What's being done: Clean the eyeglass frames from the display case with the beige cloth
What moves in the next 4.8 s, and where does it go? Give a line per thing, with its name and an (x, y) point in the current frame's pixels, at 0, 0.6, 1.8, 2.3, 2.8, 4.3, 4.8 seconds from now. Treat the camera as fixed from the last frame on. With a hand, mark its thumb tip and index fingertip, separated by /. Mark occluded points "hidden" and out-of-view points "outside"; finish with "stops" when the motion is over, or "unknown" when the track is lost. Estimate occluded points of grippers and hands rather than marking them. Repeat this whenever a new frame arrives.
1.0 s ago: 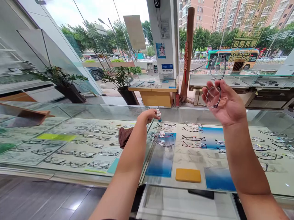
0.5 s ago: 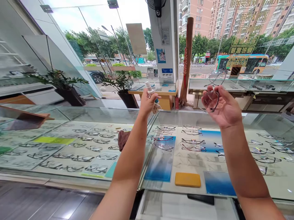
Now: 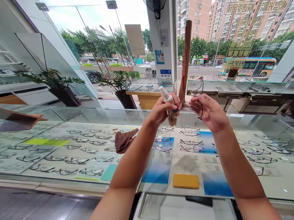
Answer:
small white spray bottle: (168, 100) (175, 102) (170, 104) (155, 118) stops
beige cloth: (172, 119) hidden (161, 116) (150, 116) (142, 116) (186, 114) (188, 114)
dark thin-rimmed eyeglasses: (197, 98) (186, 100) (197, 99) (195, 98) (195, 97) (197, 95) (196, 93)
left hand: (178, 107)/(174, 103) (177, 93)/(174, 107) (171, 104)/(167, 106) (159, 123)/(155, 120) (145, 101)/(144, 102) (188, 102)/(184, 103) (192, 106)/(192, 109)
right hand: (197, 95)/(198, 100) (182, 104)/(186, 108) (194, 95)/(196, 100) stops

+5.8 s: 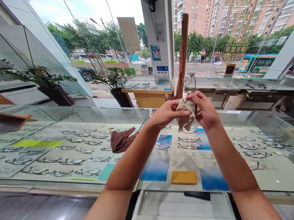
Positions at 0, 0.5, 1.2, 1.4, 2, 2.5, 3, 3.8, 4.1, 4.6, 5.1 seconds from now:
beige cloth: (187, 114) (187, 117) (188, 113) (184, 111) (188, 110) (188, 112) (184, 111) (173, 105) (174, 107) (176, 105) (175, 104)
dark thin-rimmed eyeglasses: (191, 90) (195, 89) (196, 88) (194, 89) (194, 87) (193, 88) (192, 90) (181, 101) stops
left hand: (192, 114)/(191, 109) (197, 112)/(194, 114) (197, 107)/(194, 101) (190, 100)/(189, 97) (195, 108)/(195, 100) (192, 105)/(194, 105) (185, 95)/(189, 102) (166, 85)/(171, 101) (174, 89)/(178, 101) (185, 100)/(180, 97) (184, 97)/(180, 95)
right hand: (191, 94)/(191, 99) (193, 92)/(197, 97) (195, 92)/(196, 98) (189, 93)/(190, 98) (194, 91)/(194, 95) (195, 90)/(195, 95) (190, 92)/(189, 96) (182, 105)/(187, 109) (183, 103)/(186, 106) (183, 101)/(187, 107) (180, 106)/(184, 111)

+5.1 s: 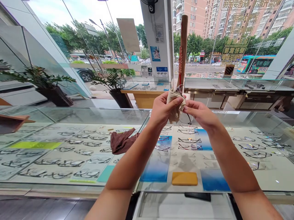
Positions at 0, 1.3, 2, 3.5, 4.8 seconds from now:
beige cloth: (175, 105) (174, 109) (171, 103) (164, 99) (152, 98)
dark thin-rimmed eyeglasses: (182, 100) (184, 102) (184, 98) (191, 102) (182, 91)
left hand: (185, 97)/(180, 96) (185, 100)/(183, 99) (165, 84)/(172, 90) (178, 95)/(178, 102) (176, 102)/(164, 82)
right hand: (180, 107)/(185, 111) (184, 105)/(186, 110) (187, 100)/(188, 105) (199, 103)/(202, 112) (195, 103)/(200, 86)

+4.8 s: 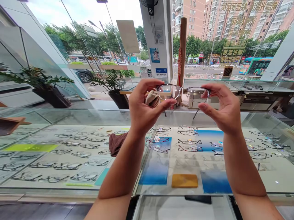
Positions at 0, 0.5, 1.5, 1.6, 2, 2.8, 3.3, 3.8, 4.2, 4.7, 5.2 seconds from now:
beige cloth: (153, 99) (156, 97) (161, 99) (161, 99) (159, 99) (155, 97) (156, 97) (154, 98) (154, 98) (155, 96) (158, 97)
dark thin-rimmed eyeglasses: (183, 92) (189, 91) (191, 88) (191, 88) (189, 87) (185, 86) (185, 85) (182, 86) (180, 85) (184, 85) (185, 85)
left hand: (176, 103)/(165, 84) (174, 101)/(168, 83) (179, 98)/(169, 85) (180, 99)/(169, 86) (180, 100)/(166, 85) (174, 96)/(165, 77) (172, 94)/(164, 79) (172, 95)/(160, 79) (174, 97)/(159, 76) (171, 95)/(163, 79) (174, 97)/(166, 79)
right hand: (196, 104)/(200, 87) (197, 104)/(205, 87) (202, 98)/(214, 77) (203, 97)/(213, 77) (202, 96)/(211, 77) (197, 95)/(207, 80) (199, 96)/(208, 77) (199, 95)/(202, 81) (198, 96)/(202, 81) (198, 96)/(207, 80) (196, 98)/(206, 80)

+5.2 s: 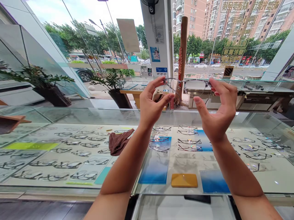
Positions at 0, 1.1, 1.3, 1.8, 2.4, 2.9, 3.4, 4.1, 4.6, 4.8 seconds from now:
beige cloth: (158, 96) (157, 101) (158, 101) (160, 102) (159, 103) (160, 103) (178, 124) (185, 115) (184, 132) (187, 136)
dark thin-rimmed eyeglasses: (185, 84) (181, 86) (181, 87) (184, 88) (186, 90) (187, 86) (213, 104) (225, 123) (219, 134) (216, 134)
left hand: (174, 96)/(166, 78) (170, 95)/(153, 77) (169, 94)/(154, 77) (175, 98)/(159, 79) (179, 101)/(161, 81) (172, 90)/(162, 78) (188, 93)/(193, 101) (199, 116)/(194, 117) (185, 134)/(184, 135) (188, 137)/(186, 138)
right hand: (196, 97)/(206, 79) (207, 89)/(202, 81) (206, 91)/(200, 81) (208, 87)/(202, 86) (212, 85)/(207, 86) (202, 94)/(198, 82) (196, 117)/(192, 94) (219, 126)/(223, 125) (215, 136)/(217, 135) (215, 138)/(217, 137)

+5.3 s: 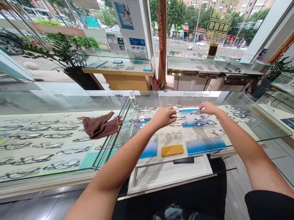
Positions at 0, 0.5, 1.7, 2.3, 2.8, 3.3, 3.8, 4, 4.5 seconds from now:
beige cloth: (173, 116) hidden (161, 104) (162, 108) (166, 110) (165, 109) (165, 108) (164, 107) (159, 104)
red thin-rimmed eyeglasses: (176, 123) (178, 123) (173, 99) (176, 97) (180, 98) (179, 98) (180, 97) (180, 97) (174, 96)
left hand: (174, 117)/(172, 119) (175, 122)/(172, 125) (172, 101)/(169, 104) (172, 105)/(171, 104) (174, 109)/(174, 106) (175, 107)/(173, 106) (175, 106)/(173, 105) (174, 106)/(173, 105) (170, 102)/(167, 101)
right hand: (199, 111)/(199, 113) (199, 112)/(199, 114) (172, 105)/(174, 107) (181, 99)/(181, 102) (178, 101)/(187, 95) (182, 102)/(186, 95) (185, 106)/(181, 101) (185, 106)/(180, 102) (183, 106)/(180, 104)

